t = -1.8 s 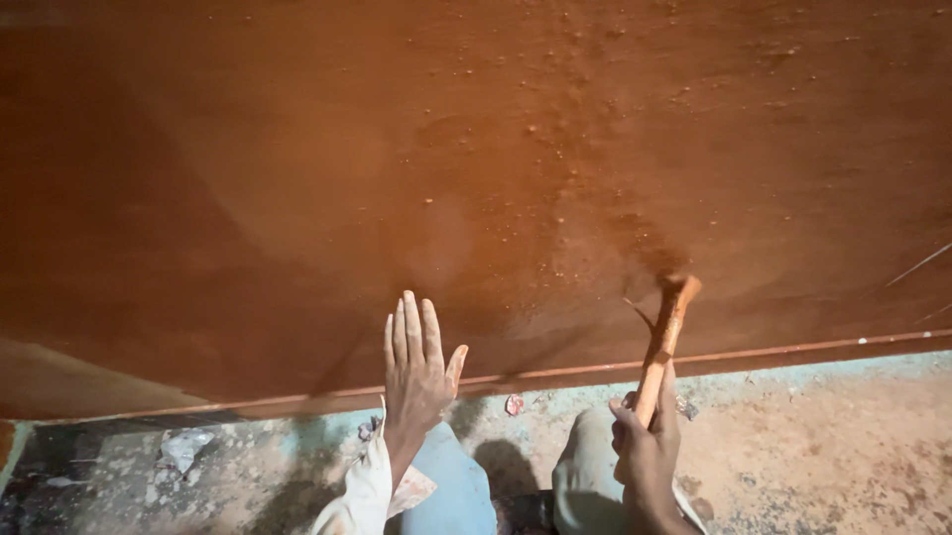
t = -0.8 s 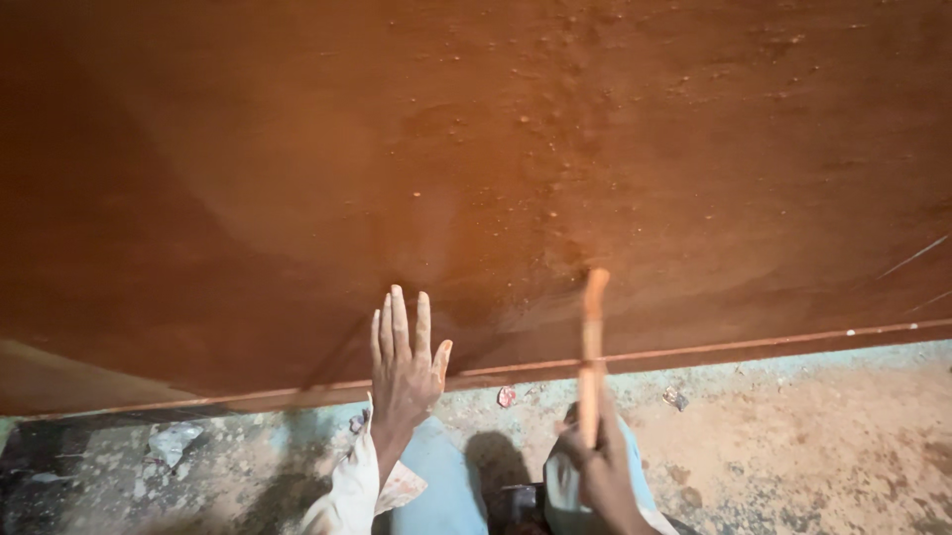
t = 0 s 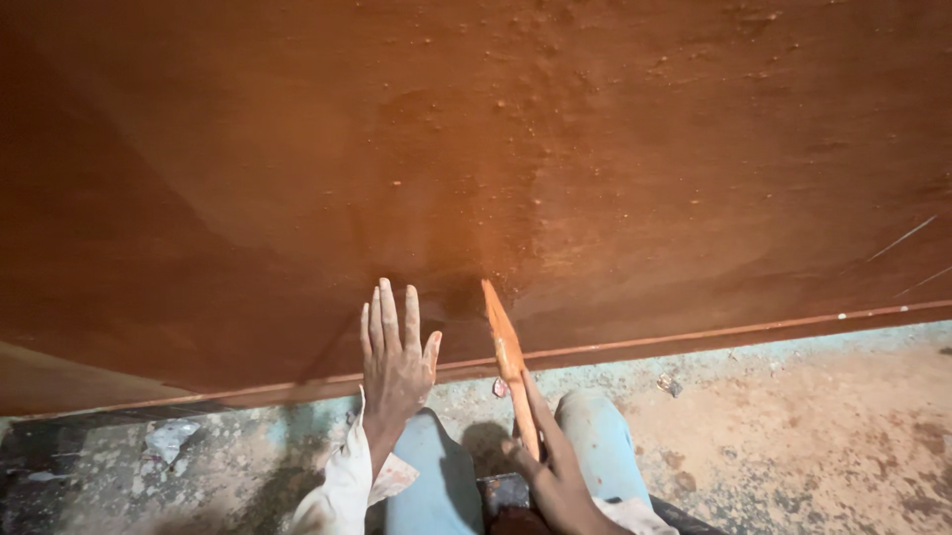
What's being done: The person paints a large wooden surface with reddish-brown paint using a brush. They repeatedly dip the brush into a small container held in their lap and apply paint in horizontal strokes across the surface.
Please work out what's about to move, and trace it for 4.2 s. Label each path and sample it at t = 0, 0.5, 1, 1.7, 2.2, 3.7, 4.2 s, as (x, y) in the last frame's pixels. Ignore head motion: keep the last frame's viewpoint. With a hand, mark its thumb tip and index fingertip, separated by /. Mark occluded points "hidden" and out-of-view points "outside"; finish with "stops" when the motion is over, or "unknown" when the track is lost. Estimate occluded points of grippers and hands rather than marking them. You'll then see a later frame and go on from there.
wooden-handled paintbrush: (509, 357) (536, 343) (623, 326) (518, 349) (630, 319) (647, 316) (549, 331)
right hand: (509, 447)/(526, 376) (522, 430)/(543, 370) (600, 383)/(633, 345) (532, 416)/(517, 386) (593, 369)/(603, 355) (626, 376)/(649, 332) (562, 424)/(563, 354)

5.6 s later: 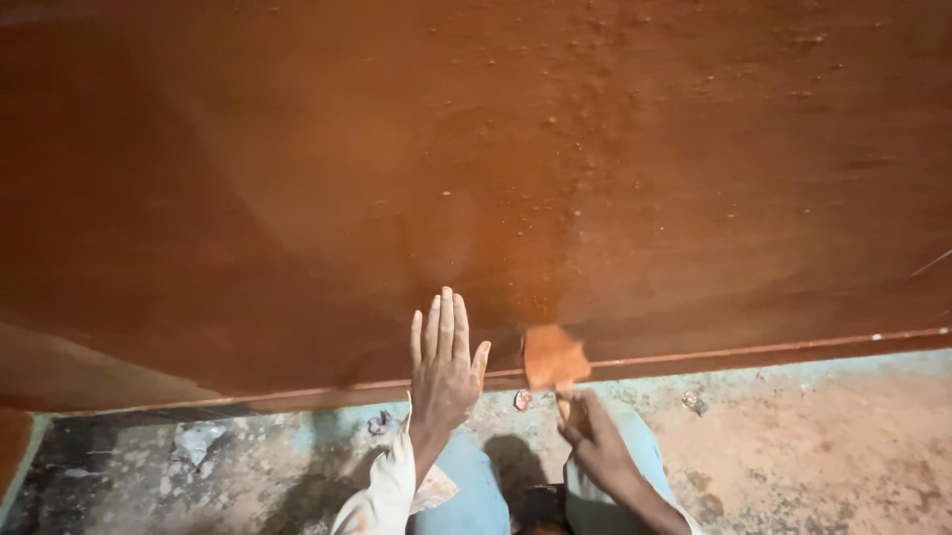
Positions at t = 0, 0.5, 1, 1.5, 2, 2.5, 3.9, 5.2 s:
wooden-handled paintbrush: (559, 372) (576, 316) (575, 333) (698, 347) (585, 349) (614, 330) outside outside
left hand: (488, 345)/(455, 298) (486, 343)/(451, 295) (484, 344)/(448, 296) (484, 344)/(445, 297) (484, 342)/(447, 295) (484, 339)/(447, 294) (474, 409)/(464, 375) outside/(530, 520)
right hand: (556, 421)/(560, 393) (575, 402)/(579, 369) (580, 416)/(596, 374) (668, 379)/(658, 390) (589, 394)/(581, 406) (616, 378)/(609, 391) outside outside

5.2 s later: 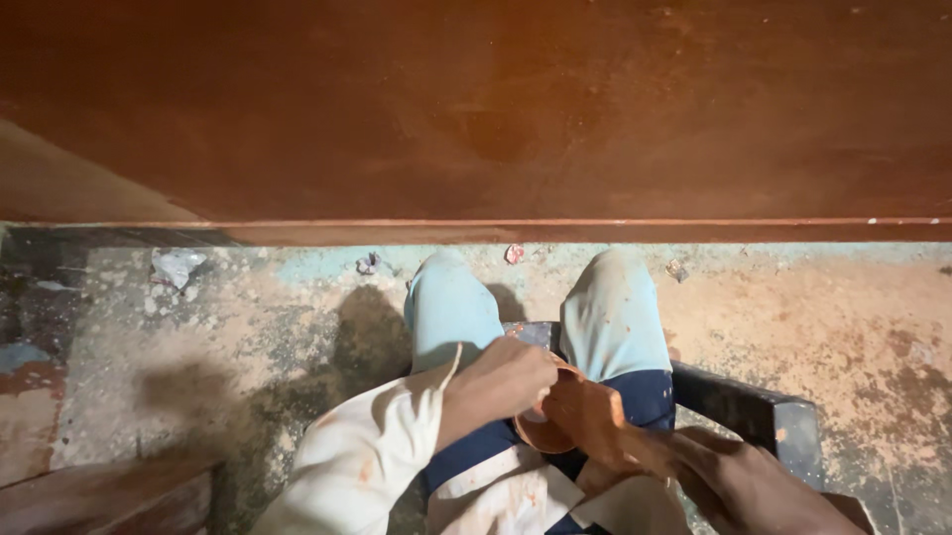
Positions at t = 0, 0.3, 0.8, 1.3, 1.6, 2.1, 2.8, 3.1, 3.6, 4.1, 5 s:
wooden-handled paintbrush: (607, 429) (577, 399) (568, 374) (568, 375) (550, 367) (559, 403) (583, 407) (580, 412) (607, 428) (620, 430) (619, 384)
left hand: (536, 401)/(532, 388) (530, 370)/(525, 356) (525, 341)/(522, 333) (517, 327)/(521, 307) (516, 324)/(525, 301) (507, 313)/(512, 300) (506, 313)/(511, 296) (504, 314)/(510, 297) (505, 310)/(510, 295) (506, 309)/(513, 291) (509, 304)/(502, 282)
right hand: (678, 477)/(648, 422) (633, 441)/(604, 403) (587, 374)/(579, 361) (563, 387)/(577, 382) (536, 375)/(551, 390) (601, 434)/(623, 437) (672, 402)/(649, 395) (655, 399)/(667, 432) (696, 409)/(684, 423) (707, 401)/(696, 394) (718, 351)/(703, 342)

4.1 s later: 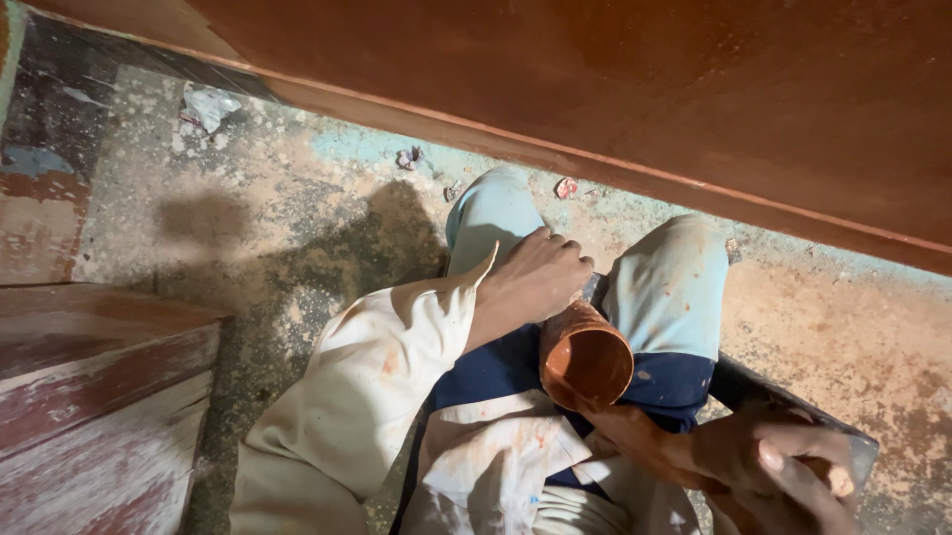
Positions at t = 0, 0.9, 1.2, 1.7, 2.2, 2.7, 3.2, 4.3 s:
wooden-handled paintbrush: (654, 447) (662, 396) (632, 423) (689, 298) (907, 220) outside (633, 255) (584, 214)
left hand: (564, 286)/(577, 269) (573, 285)/(570, 259) (577, 274)/(567, 245) (564, 203)/(546, 154) (591, 164)/(562, 68) (591, 175)/(568, 86) (591, 173)/(560, 86) (527, 125)/(481, 51)
right hand: (766, 449)/(754, 438) (792, 397)/(774, 380) (695, 439)/(679, 409) (720, 371)/(707, 343) (874, 284)/(835, 273) outside (605, 300)/(614, 294) (573, 285)/(587, 249)

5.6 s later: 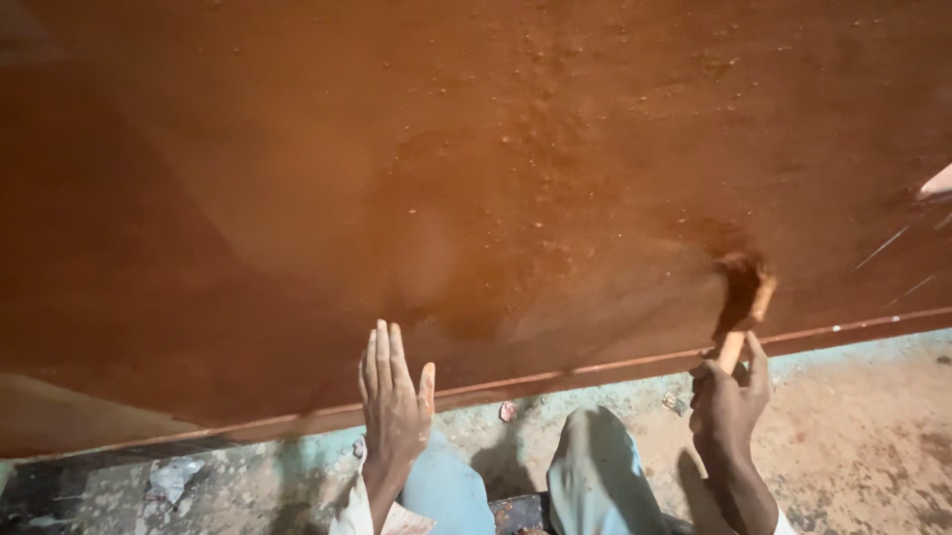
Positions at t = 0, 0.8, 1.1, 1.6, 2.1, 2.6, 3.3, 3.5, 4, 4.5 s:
wooden-handled paintbrush: (745, 312) (726, 305) (676, 314) (554, 347) (633, 304) (537, 390) (498, 357) (495, 401) (695, 343) (501, 367)
left hand: (430, 366)/(392, 326) (434, 367)/(386, 326) (443, 372)/(397, 328) (447, 373)/(398, 326) (468, 389)/(426, 338) (465, 386)/(432, 336) (432, 363)/(396, 322) (422, 360)/(385, 322) (424, 370)/(382, 330) (445, 365)/(407, 323)
right hand: (703, 360)/(737, 327) (689, 358)/(696, 337) (656, 361)/(655, 343) (568, 433)/(555, 389) (598, 375)/(634, 327) (547, 447)/(541, 397) (498, 427)/(498, 376) (508, 462)/(520, 407) (666, 380)/(657, 377) (519, 424)/(521, 432)

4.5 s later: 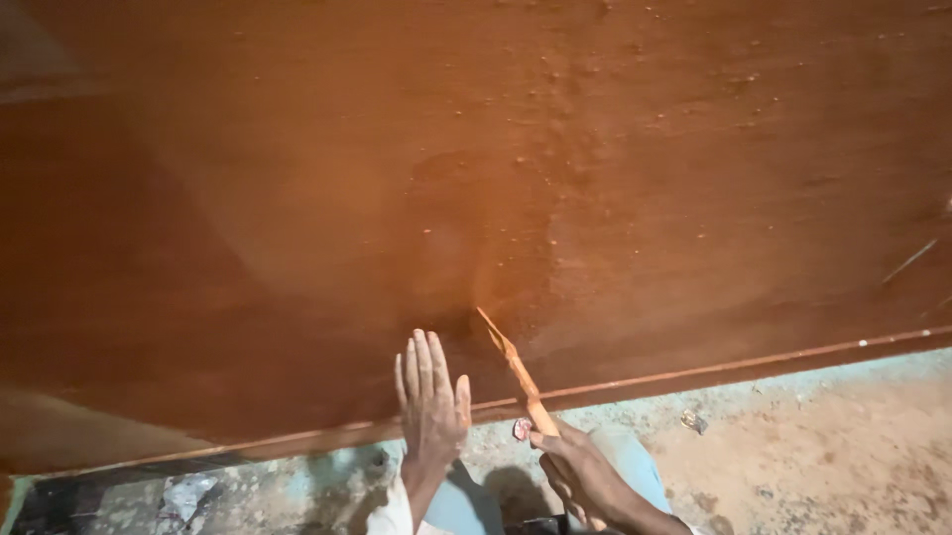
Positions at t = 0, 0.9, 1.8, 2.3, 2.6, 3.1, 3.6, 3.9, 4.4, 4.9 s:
wooden-handled paintbrush: (522, 379) (550, 384) (570, 380) (671, 345) (623, 350) (585, 352) (524, 383) (584, 359) (575, 362) (669, 344)
right hand: (541, 437)/(543, 446) (561, 430)/(560, 437) (570, 412)/(565, 420) (650, 376)/(641, 387) (613, 380)/(600, 400) (582, 384)/(577, 398) (529, 425)/(528, 420) (575, 393)/(577, 397) (572, 402)/(571, 400) (654, 371)/(642, 373)

